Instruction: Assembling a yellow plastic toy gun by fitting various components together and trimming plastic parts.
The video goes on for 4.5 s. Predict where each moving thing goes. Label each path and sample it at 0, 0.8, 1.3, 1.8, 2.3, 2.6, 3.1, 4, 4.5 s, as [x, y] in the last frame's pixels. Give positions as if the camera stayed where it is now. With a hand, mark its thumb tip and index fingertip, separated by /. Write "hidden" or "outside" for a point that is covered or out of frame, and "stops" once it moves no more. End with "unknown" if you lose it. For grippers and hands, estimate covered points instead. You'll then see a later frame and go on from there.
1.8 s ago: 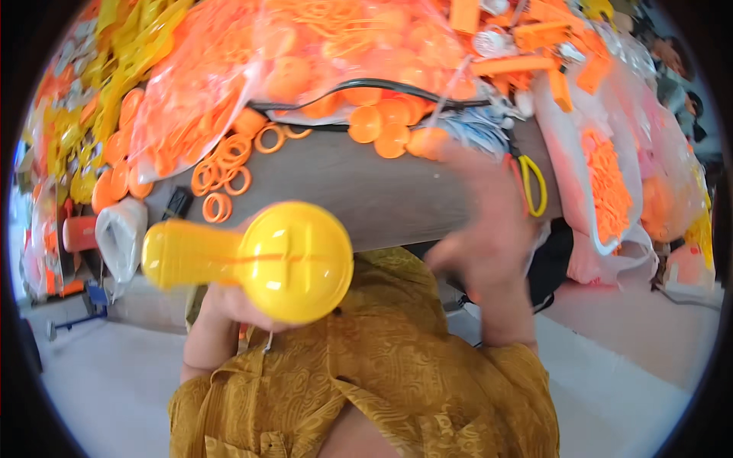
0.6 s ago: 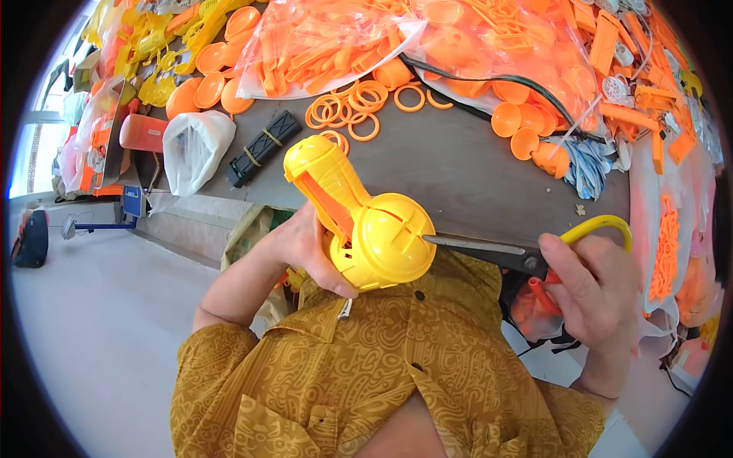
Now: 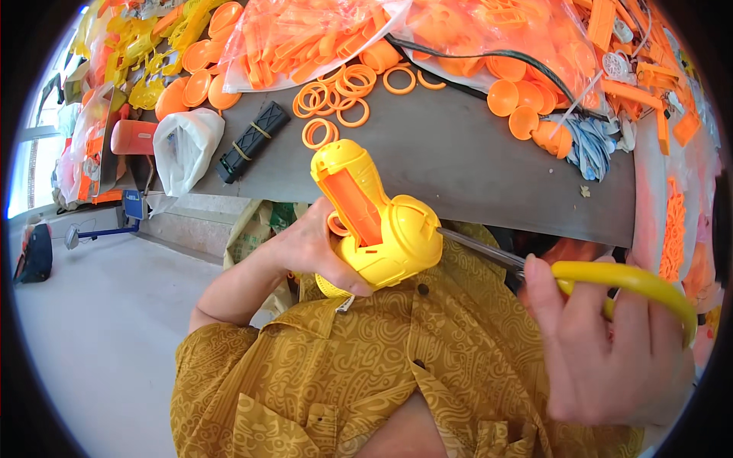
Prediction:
yellow plastic toy gun: [380, 238] [394, 259] [396, 260] [410, 264] [399, 275] [397, 282] [395, 283] [393, 281] [380, 283]
scissors with red and yellow handles: [544, 273] [539, 249] [552, 250] [509, 287] [516, 250] [500, 246] [494, 256] [510, 247] [491, 245]
left hand: [367, 293]/[391, 223] [381, 304]/[407, 258] [383, 307]/[406, 262] [403, 302]/[412, 274] [374, 319]/[411, 273] [368, 329]/[427, 274] [364, 331]/[414, 283] [360, 335]/[425, 279] [328, 322]/[411, 287]
right hand: [556, 299]/[549, 271] [556, 288]/[527, 244] [532, 299]/[533, 290] [500, 269]/[510, 258] [559, 239]/[532, 225] [533, 240]/[499, 227] [523, 264]/[488, 242] [540, 257]/[507, 235] [514, 252]/[488, 231]

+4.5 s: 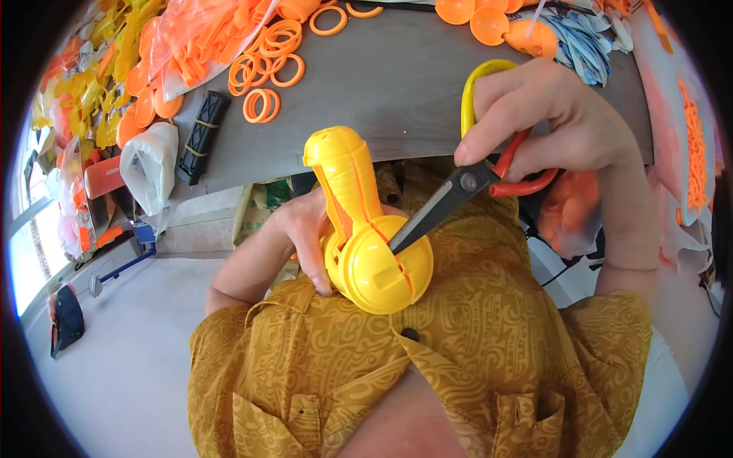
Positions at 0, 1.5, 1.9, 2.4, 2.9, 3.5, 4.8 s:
yellow plastic toy gun: [369, 246] [300, 237] [311, 242] [308, 197] [331, 128] [319, 194] [270, 25]
scissors with red and yellow handles: [472, 180] [544, 43] stops
left hand: [325, 299]/[401, 245] [326, 234]/[314, 158] [323, 216]/[322, 148] [338, 173]/[324, 98] [352, 116]/[326, 55] [360, 184]/[334, 94] [237, 90]/[281, 27]
right hand: [515, 182]/[472, 161] [417, 337]/[397, 83] [336, 260]/[321, 169] [324, 310]/[330, 88] [368, 57]/[333, 35] [397, 311]/[372, 68] [377, 40]/[362, 8]

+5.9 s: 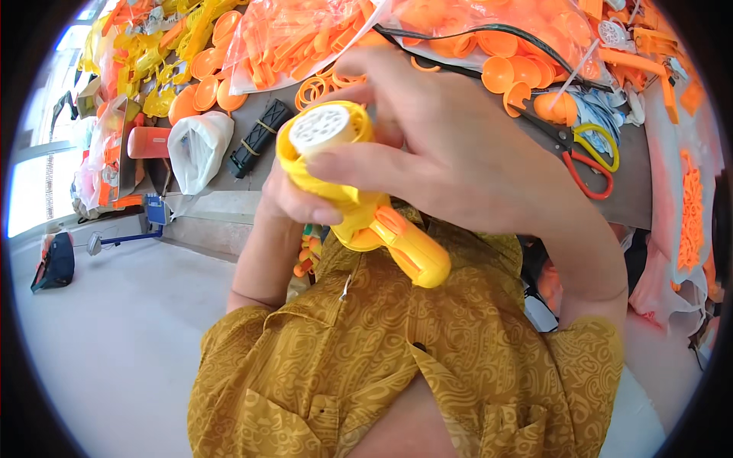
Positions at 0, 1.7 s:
yellow plastic toy gun: [355, 200] [323, 153]
orange round plastic cap: [518, 98] [495, 85]
left hand: [330, 212]/[354, 86] [304, 184]/[285, 95]
right hand: [342, 179]/[378, 108] [503, 101]/[508, 104]

